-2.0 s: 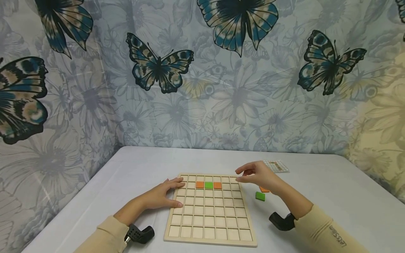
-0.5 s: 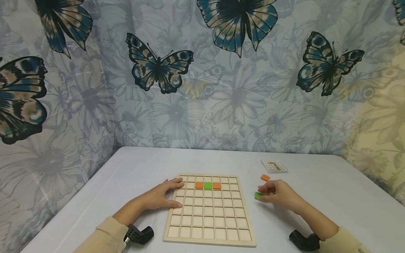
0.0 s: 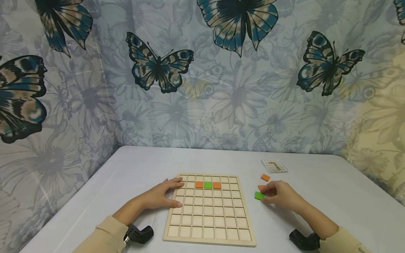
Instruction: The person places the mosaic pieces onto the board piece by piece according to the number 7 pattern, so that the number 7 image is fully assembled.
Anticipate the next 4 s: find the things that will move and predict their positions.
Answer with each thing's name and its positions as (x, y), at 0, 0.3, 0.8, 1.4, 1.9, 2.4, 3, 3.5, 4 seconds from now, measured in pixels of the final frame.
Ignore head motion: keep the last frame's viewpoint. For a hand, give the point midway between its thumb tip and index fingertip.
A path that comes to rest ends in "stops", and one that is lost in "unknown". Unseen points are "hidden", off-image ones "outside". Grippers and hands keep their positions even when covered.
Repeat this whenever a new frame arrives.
green square tile: (259, 195) (259, 196) (259, 196) (255, 191) (251, 188) (242, 187) (232, 183) (226, 183) (221, 185)
right hand: (267, 199) (268, 200) (268, 199) (262, 194) (258, 191) (249, 189) (238, 186) (233, 185) (227, 186)

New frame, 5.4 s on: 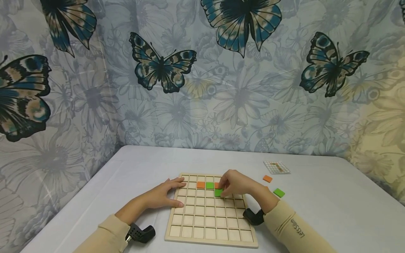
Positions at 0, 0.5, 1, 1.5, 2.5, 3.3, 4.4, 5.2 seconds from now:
right hand: (225, 194) (225, 195) (225, 194) (225, 195) (231, 191) (252, 188) (266, 182) (271, 187)

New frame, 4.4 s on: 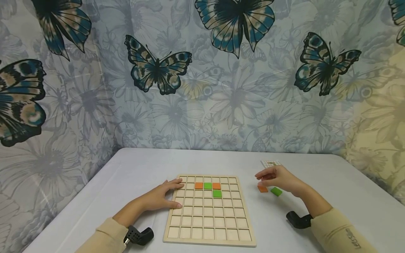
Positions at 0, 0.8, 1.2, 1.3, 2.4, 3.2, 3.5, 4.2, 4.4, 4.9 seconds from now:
orange square tile: (263, 189) (263, 189) (262, 189) (262, 189) (262, 188) (258, 185) (257, 185) (250, 183) (247, 183) (240, 183)
right hand: (263, 181) (268, 186) (269, 189) (269, 189) (269, 190) (265, 188) (264, 187) (257, 185) (254, 185) (246, 185)

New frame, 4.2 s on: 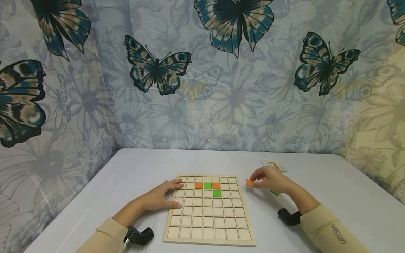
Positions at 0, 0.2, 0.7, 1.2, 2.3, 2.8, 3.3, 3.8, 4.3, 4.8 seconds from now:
orange square tile: (250, 183) (247, 183) (240, 183) (233, 186) (221, 193) (218, 198) (217, 201) stops
right hand: (256, 185) (253, 184) (246, 185) (238, 188) (227, 196) (224, 200) (223, 203) (223, 203) (225, 201) (231, 199)

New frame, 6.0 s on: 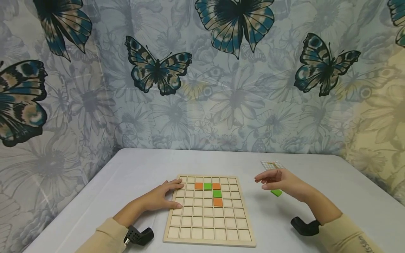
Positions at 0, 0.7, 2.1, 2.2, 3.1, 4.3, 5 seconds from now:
green square tile: (277, 192) (277, 192) (277, 192) (277, 192) (277, 192) (272, 188) (261, 186)
right hand: (265, 183) (278, 181) (282, 194) (282, 194) (283, 195) (279, 191) (268, 188)

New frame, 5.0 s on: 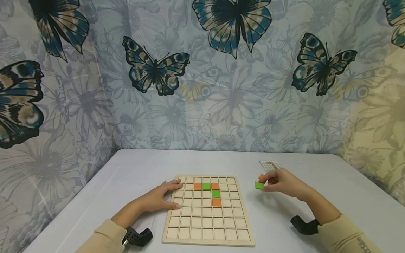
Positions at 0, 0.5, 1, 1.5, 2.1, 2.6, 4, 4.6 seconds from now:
green square tile: (259, 186) (250, 187) (243, 190) (237, 193) (231, 195) (225, 200) (216, 205) (217, 210)
right hand: (266, 187) (256, 190) (249, 192) (244, 196) (238, 198) (231, 202) (222, 207) (222, 212)

